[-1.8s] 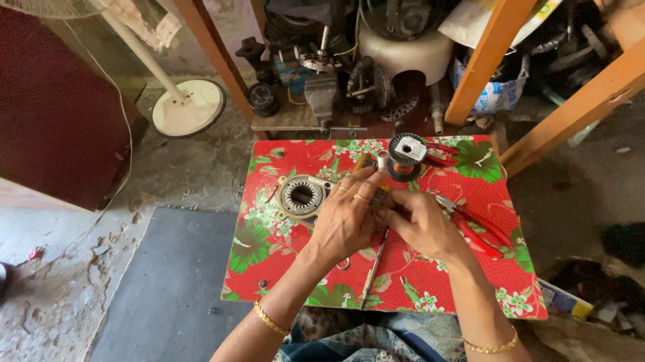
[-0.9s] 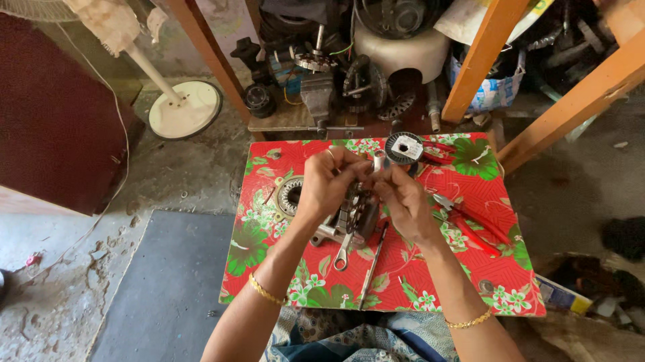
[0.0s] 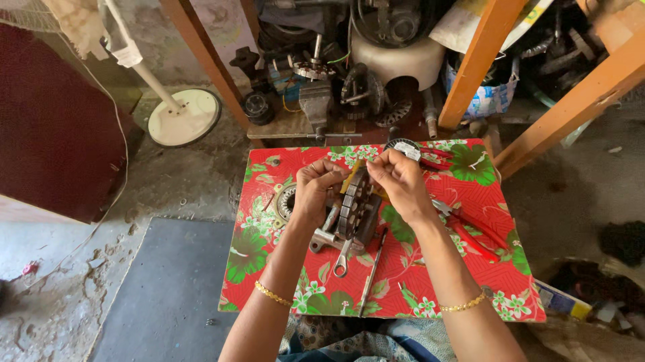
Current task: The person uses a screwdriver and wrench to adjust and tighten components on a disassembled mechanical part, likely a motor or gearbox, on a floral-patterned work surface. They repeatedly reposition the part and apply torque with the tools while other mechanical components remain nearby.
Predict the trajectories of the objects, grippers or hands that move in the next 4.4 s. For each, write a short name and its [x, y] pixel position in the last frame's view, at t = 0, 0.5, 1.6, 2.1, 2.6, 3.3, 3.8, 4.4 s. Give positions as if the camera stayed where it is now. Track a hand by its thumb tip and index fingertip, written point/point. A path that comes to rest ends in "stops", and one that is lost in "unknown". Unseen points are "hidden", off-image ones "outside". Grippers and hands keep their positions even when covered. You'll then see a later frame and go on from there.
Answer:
thin copper wire strand: [358, 168] [370, 193] [361, 195] [355, 189] [353, 185] [369, 186] [365, 222] [378, 194]
left hand: [343, 172]/[340, 175] [345, 177]/[345, 174] [354, 191]/[354, 193] [341, 163]/[340, 168] [332, 166]/[329, 173] [345, 179]/[343, 176] [330, 170]/[330, 160] [362, 215]/[362, 212]
right hand: [371, 166]/[374, 173] [385, 202]/[391, 211] [368, 207]/[362, 201] [367, 204]/[366, 201] [373, 199]/[370, 200] [385, 195]/[382, 209] [376, 229]/[388, 236] [394, 180]/[387, 182]

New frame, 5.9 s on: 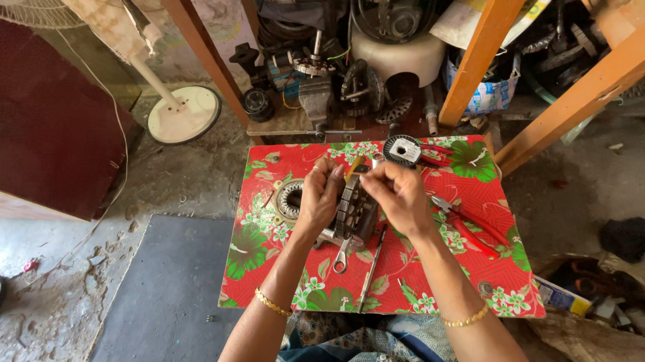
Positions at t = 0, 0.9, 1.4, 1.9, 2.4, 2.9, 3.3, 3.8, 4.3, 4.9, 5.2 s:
round slotted motor stator: [351, 203] [351, 203] [363, 179] [355, 186] [351, 201] [351, 201] [351, 201] [351, 201] [351, 201] [347, 205] [342, 204]
thin copper wire strand: [353, 174] [368, 192] [370, 194] [373, 197] [359, 199] [353, 186] [347, 188] [360, 179] [360, 178] hidden hidden
left hand: [341, 166]/[340, 177] [346, 169]/[343, 170] [367, 205]/[377, 177] [358, 214]/[367, 199] [355, 206]/[354, 201] [335, 167]/[336, 173] [332, 168]/[332, 172] [337, 175]/[338, 179] [343, 180]/[343, 172] [340, 189]/[344, 185] [333, 189]/[342, 181]
right hand: [365, 182]/[369, 190] [384, 202]/[391, 215] [379, 216]/[383, 221] [382, 199]/[378, 197] [365, 204]/[360, 199] [365, 198]/[366, 196] [361, 201]/[360, 198] [380, 186]/[377, 190] [413, 187]/[405, 197] [361, 186]/[367, 196] [362, 189]/[363, 192]

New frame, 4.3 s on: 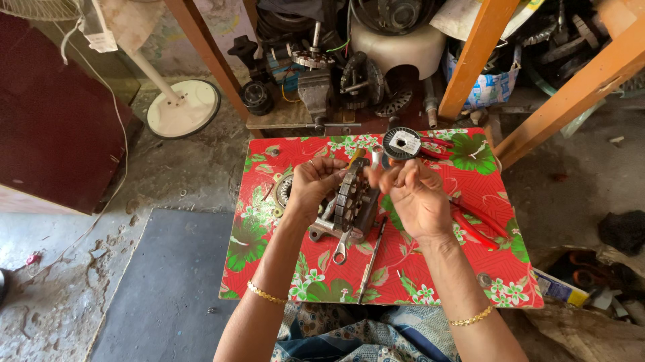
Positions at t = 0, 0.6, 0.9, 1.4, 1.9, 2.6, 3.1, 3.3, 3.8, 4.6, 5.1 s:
thin copper wire strand: [360, 172] hidden hidden hidden hidden hidden [359, 190] [362, 184] [359, 172] [363, 161] [367, 195]
left hand: [343, 174]/[343, 167] [340, 183]/[343, 179] [333, 183]/[342, 175] [356, 203]/[343, 177] [354, 202]/[344, 181] [362, 215]/[368, 191] [353, 198]/[349, 200] [347, 183]/[346, 184] [346, 158]/[344, 163] [347, 162]/[343, 167] [343, 161]/[343, 160]
right hand: [413, 181]/[405, 191] [361, 180]/[367, 190] [361, 183]/[363, 186] [365, 184]/[363, 183] [364, 186]/[365, 187] [378, 218]/[374, 210] [381, 180]/[373, 182] [374, 182]/[364, 184] [373, 180]/[363, 177] [376, 157]/[379, 178] [382, 204]/[410, 212]

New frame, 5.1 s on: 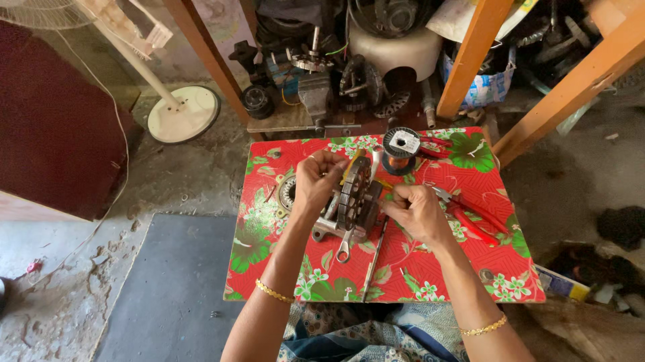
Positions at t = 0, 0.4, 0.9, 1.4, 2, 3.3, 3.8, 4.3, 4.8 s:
round slotted motor stator: [354, 193] [358, 180] [358, 181] [354, 195] [354, 195] [354, 195] [354, 195] [363, 180] [359, 179]
thin copper wire strand: [369, 195] [379, 210] [381, 189] [354, 184] [346, 183] [369, 170] [367, 192] hidden hidden
left hand: [345, 162]/[345, 162] [375, 213]/[377, 189] [373, 210]/[369, 202] [340, 171]/[345, 179] [328, 158]/[331, 167] [345, 170]/[345, 173] [335, 161]/[335, 165] [369, 201]/[378, 159] [364, 197]/[372, 154]
right hand: [384, 204]/[411, 211] [382, 214]/[407, 223] [390, 172]/[387, 178] [365, 195]/[363, 189] [362, 195]/[361, 189] [388, 165]/[382, 173] [379, 199]/[378, 198] [379, 210]/[374, 203] [372, 208]/[367, 207]

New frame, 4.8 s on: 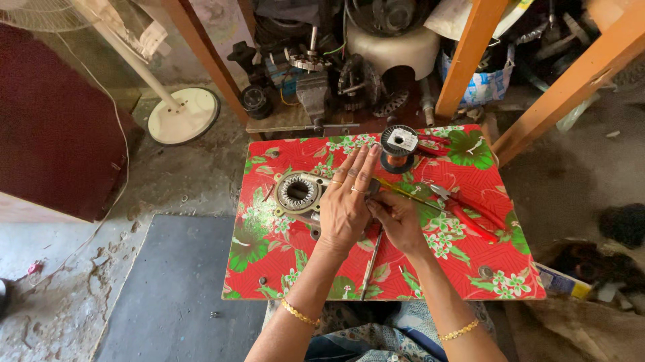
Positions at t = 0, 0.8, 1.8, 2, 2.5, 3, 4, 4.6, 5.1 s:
yellow-handled screwdriver: [390, 186] [390, 186] [465, 206] [461, 204] [453, 208] [441, 200] [459, 195] [443, 207] [473, 196]
left hand: [363, 193]/[371, 149] [354, 178]/[342, 165] [354, 183]/[341, 168] [354, 182]/[341, 168] [355, 184]/[342, 170] [356, 183]/[343, 168] [359, 175]/[346, 167] [355, 179]/[343, 174] [356, 179]/[342, 177]
right hand: [371, 204]/[367, 204] [428, 173]/[434, 186] [444, 198]/[436, 189] [442, 201]/[433, 192] [430, 204]/[422, 197] [422, 196]/[415, 189] [439, 190]/[431, 181] [413, 207]/[416, 202] [454, 185]/[452, 181]

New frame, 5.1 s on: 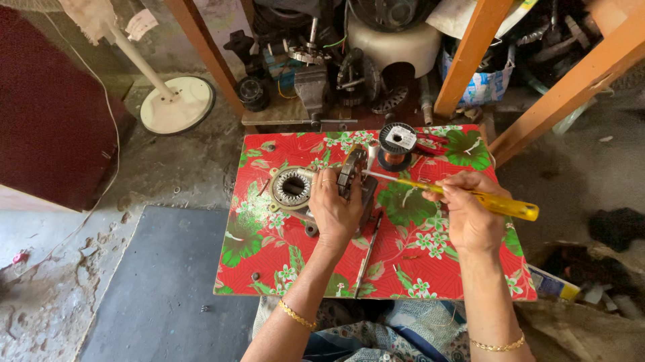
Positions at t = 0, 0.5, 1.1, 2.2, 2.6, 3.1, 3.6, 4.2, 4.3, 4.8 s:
round slotted motor stator: [351, 175] [351, 174] [350, 175] [352, 178] [351, 178] [352, 188] stops
yellow-handled screwdriver: [476, 199] [470, 169] [465, 183] [404, 176] hidden hidden hidden [383, 202] stops
thin copper wire strand: hidden hidden hidden hidden hidden hidden hidden [365, 224] [371, 211] [410, 197]
left hand: [355, 178]/[341, 176] [357, 179]/[341, 176] [355, 181]/[342, 176] [358, 183]/[344, 174] [361, 183]/[343, 175] [336, 191]/[328, 172] [338, 193]/[334, 180] [335, 192]/[333, 183] [337, 195]/[335, 183] [401, 232]/[402, 223]
right hand: [454, 187]/[453, 183] [429, 161]/[431, 164] [437, 177]/[437, 177] [398, 184]/[408, 176] [385, 176]/[385, 175] [363, 189]/[365, 187] [369, 211]/[373, 194] [368, 221]/[370, 203] [375, 215]/[378, 212] [424, 191]/[423, 189]

